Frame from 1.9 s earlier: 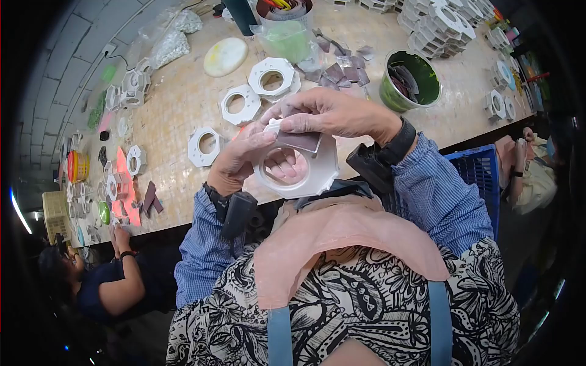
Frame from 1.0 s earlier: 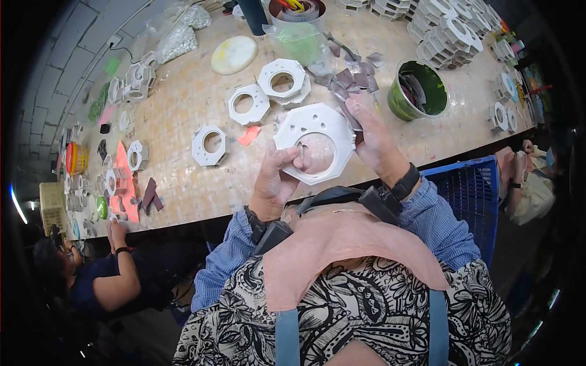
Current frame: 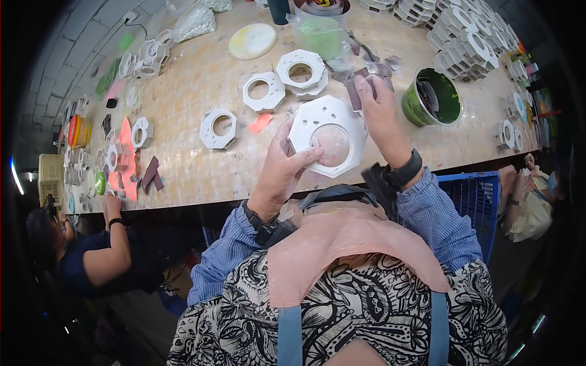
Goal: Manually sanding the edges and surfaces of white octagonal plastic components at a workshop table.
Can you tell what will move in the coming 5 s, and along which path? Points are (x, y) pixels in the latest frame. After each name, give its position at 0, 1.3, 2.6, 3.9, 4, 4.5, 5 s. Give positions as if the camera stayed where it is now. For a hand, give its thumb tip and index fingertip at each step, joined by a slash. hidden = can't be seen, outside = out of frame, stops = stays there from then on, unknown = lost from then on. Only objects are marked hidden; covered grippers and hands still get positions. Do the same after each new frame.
white octagonal plastic component: (328, 137) (322, 142) (324, 163) hidden hidden hidden hidden
folded maroon sandpaper piece: (358, 91) (345, 111) (332, 141) (241, 179) (240, 173) (245, 175) (253, 169)
red plastic stool: hidden hidden hidden (341, 313) (343, 315) (340, 308) (334, 299)
left hand: (323, 148)/(310, 113) (317, 149)/(307, 121) (288, 214)/(281, 205) (360, 285)/(361, 284) (358, 288)/(355, 289) (358, 292)/(355, 291) (349, 277)/(347, 278)
right hand: (356, 81)/(353, 91) (344, 98)/(355, 105) (333, 152)/(326, 139) (242, 182)/(232, 178) (242, 177)/(234, 172) (247, 176)/(239, 173) (253, 170)/(250, 168)

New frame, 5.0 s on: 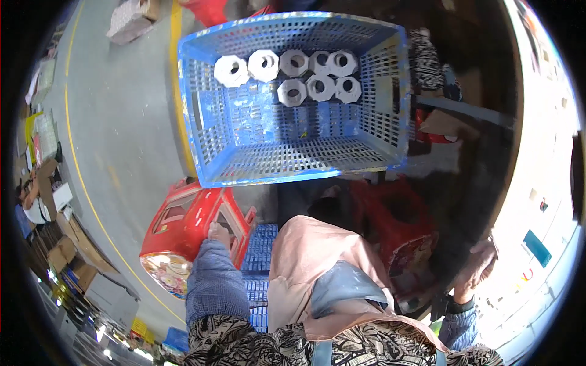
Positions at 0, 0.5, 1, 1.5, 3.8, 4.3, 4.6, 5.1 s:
folded maroon sandpaper piece: (492, 252) (463, 232) (475, 234) (486, 307) hidden hidden hidden hidden
red plastic stool: (194, 233) (245, 213) hidden hidden (241, 224) hidden hidden hidden
left hand: (227, 239)/(223, 232) (278, 207)/(273, 203) (289, 179)/(282, 170) (384, 150)/(382, 134) (164, 144)/(160, 138) (407, 39)/(395, 36) (525, 167)/(512, 189) (278, 147)/(268, 142)
right hand: (491, 252)/(488, 234) (456, 240)/(464, 222) (469, 248)/(479, 233) (476, 323)/(491, 302) unknown

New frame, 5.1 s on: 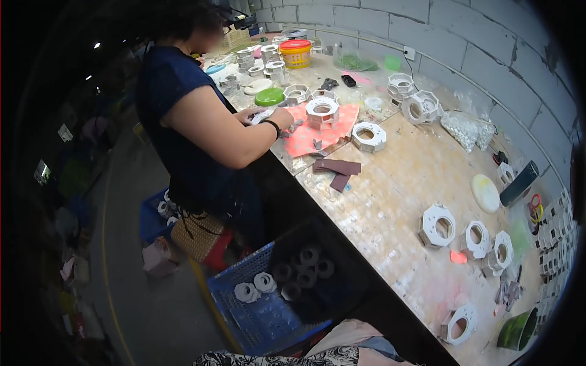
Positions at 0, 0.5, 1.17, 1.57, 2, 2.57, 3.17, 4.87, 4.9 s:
left hand: (286, 321)/(280, 320) (268, 293)/(263, 294) (293, 315)/(289, 314) (346, 333)/(341, 325) (348, 330)/(345, 324) (332, 348)/(331, 340) (364, 334)/(368, 326) (365, 337)/(368, 334) (369, 338)/(371, 335)
right hand: (423, 365)/(424, 362) (420, 321)/(421, 319) outside outside outside outside outside outside/(491, 361) outside/(491, 360)

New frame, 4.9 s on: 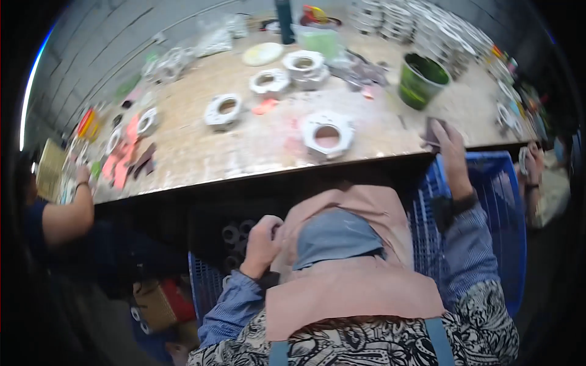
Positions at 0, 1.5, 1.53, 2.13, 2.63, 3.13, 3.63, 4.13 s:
white octagonal plastic component: (327, 135) (347, 137) (345, 137) (348, 137) (344, 138) (341, 136) (345, 135) (356, 142)
folded maroon sandpaper piece: (435, 131) (408, 138) (407, 138) (413, 133) (403, 133) (397, 136) (389, 131) (390, 136)
left hand: (284, 227)/(284, 223) (338, 144)/(321, 136) (340, 144)/(323, 136) (347, 144)/(330, 134) (344, 142)/(325, 132) (340, 146)/(321, 135) (344, 145)/(326, 133) (346, 148)/(329, 140)
right hand: (438, 124)/(430, 124) (408, 138)/(408, 132) (407, 139)/(409, 131) (408, 139)/(420, 126) (399, 139)/(407, 126) (399, 130)/(396, 130) (384, 136)/(389, 122) (379, 147)/(389, 126)

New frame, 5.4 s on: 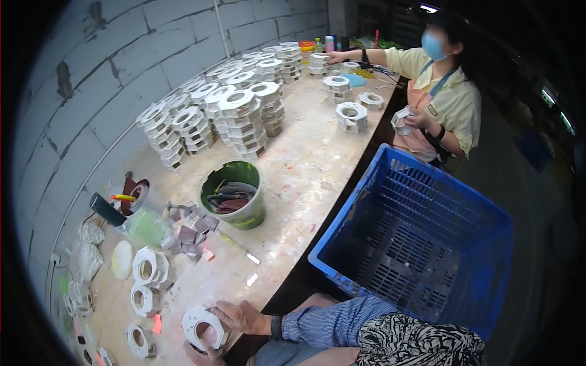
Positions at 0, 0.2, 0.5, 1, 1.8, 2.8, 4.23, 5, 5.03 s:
white octagonal plastic component: (205, 330) (206, 327) (208, 324) (209, 326) (221, 321) (226, 313) (216, 327) stops
folded maroon sandpaper piece: (218, 313) (216, 311) (219, 303) (221, 309) (230, 294) (208, 284) (208, 318) stops
left hand: (205, 340)/(190, 339) (203, 337)/(193, 336) (206, 335)/(195, 334) (225, 341)/(194, 334) (243, 339)/(210, 337) (240, 332)/(220, 326) (235, 344)/(218, 335) stops
right hand: (221, 319)/(211, 307) (220, 315)/(215, 307) (221, 309)/(217, 301) (219, 311)/(221, 306) (223, 294)/(228, 289) (203, 285)/(200, 273) (210, 312)/(210, 311) stops

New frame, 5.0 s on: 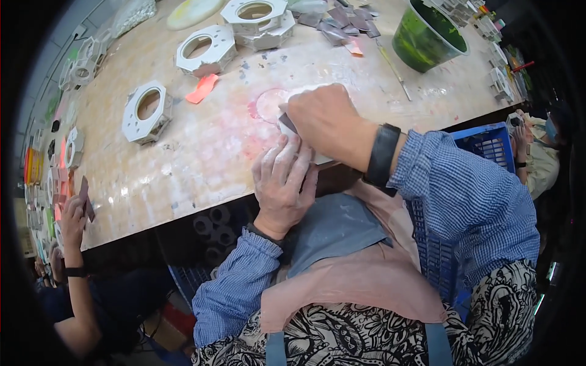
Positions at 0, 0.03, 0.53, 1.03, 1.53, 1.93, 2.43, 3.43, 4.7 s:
white octagonal plastic component: (311, 128) (311, 126) (325, 124) (315, 121) (312, 114) (297, 112) (287, 108) (278, 117) (292, 112)
folded maroon sandpaper piece: (287, 121) (288, 116) (360, 94) (380, 108) (350, 99) (352, 138) (342, 132) (323, 139) (338, 116)
left hand: (306, 171)/(310, 143) (306, 171)/(310, 144) (314, 166)/(317, 142) (298, 157)/(289, 126) (317, 148)/(302, 129) (273, 127)/(261, 107) (256, 119)/(249, 100) (258, 128)/(239, 117) (273, 114)/(254, 101)
right hand: (310, 109)/(311, 105) (307, 108)/(310, 105) (360, 84)/(357, 81) (383, 111)/(377, 111) (361, 92)/(347, 84) (359, 130)/(345, 117) (346, 126)/(332, 120) (329, 132)/(310, 124) (341, 111)/(331, 111)

